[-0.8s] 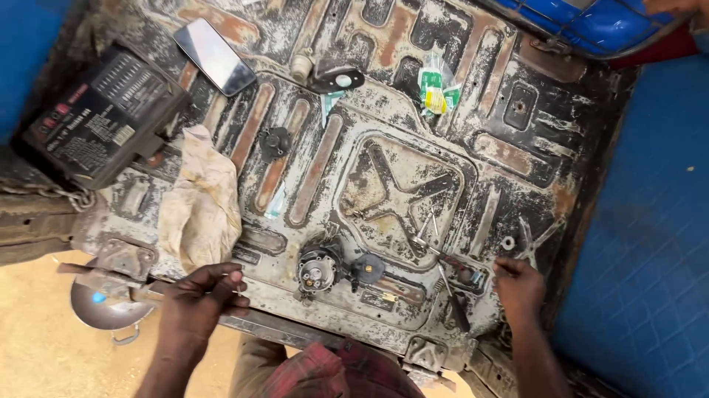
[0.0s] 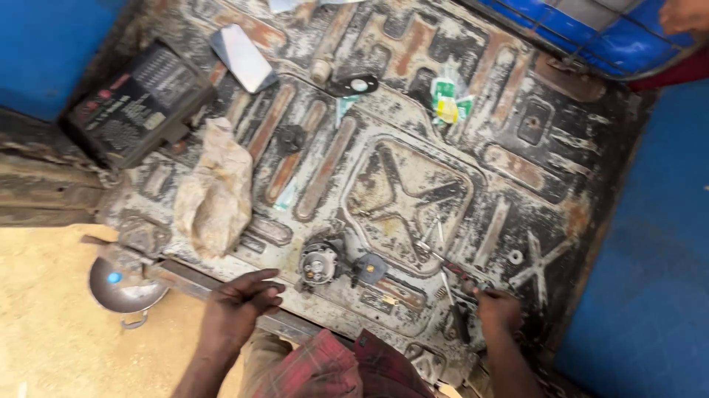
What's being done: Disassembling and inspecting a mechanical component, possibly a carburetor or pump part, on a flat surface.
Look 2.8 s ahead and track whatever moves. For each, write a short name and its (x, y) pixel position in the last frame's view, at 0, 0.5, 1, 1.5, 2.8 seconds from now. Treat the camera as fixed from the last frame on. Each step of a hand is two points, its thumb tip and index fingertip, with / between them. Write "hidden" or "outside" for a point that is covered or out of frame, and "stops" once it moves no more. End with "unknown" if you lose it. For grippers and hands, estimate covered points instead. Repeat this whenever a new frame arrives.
small brass jet: hidden (408, 254) (317, 281) (317, 284) (312, 295)
left hand: (273, 293)/(275, 274) (299, 290)/(303, 288) (306, 302)/(312, 290) (306, 304)/(312, 292) (310, 308)/(309, 291)
right hand: (475, 290)/(482, 293) (404, 267)/(407, 251) (322, 290)/(316, 277) (321, 293)/(314, 280) (319, 304)/(319, 302)

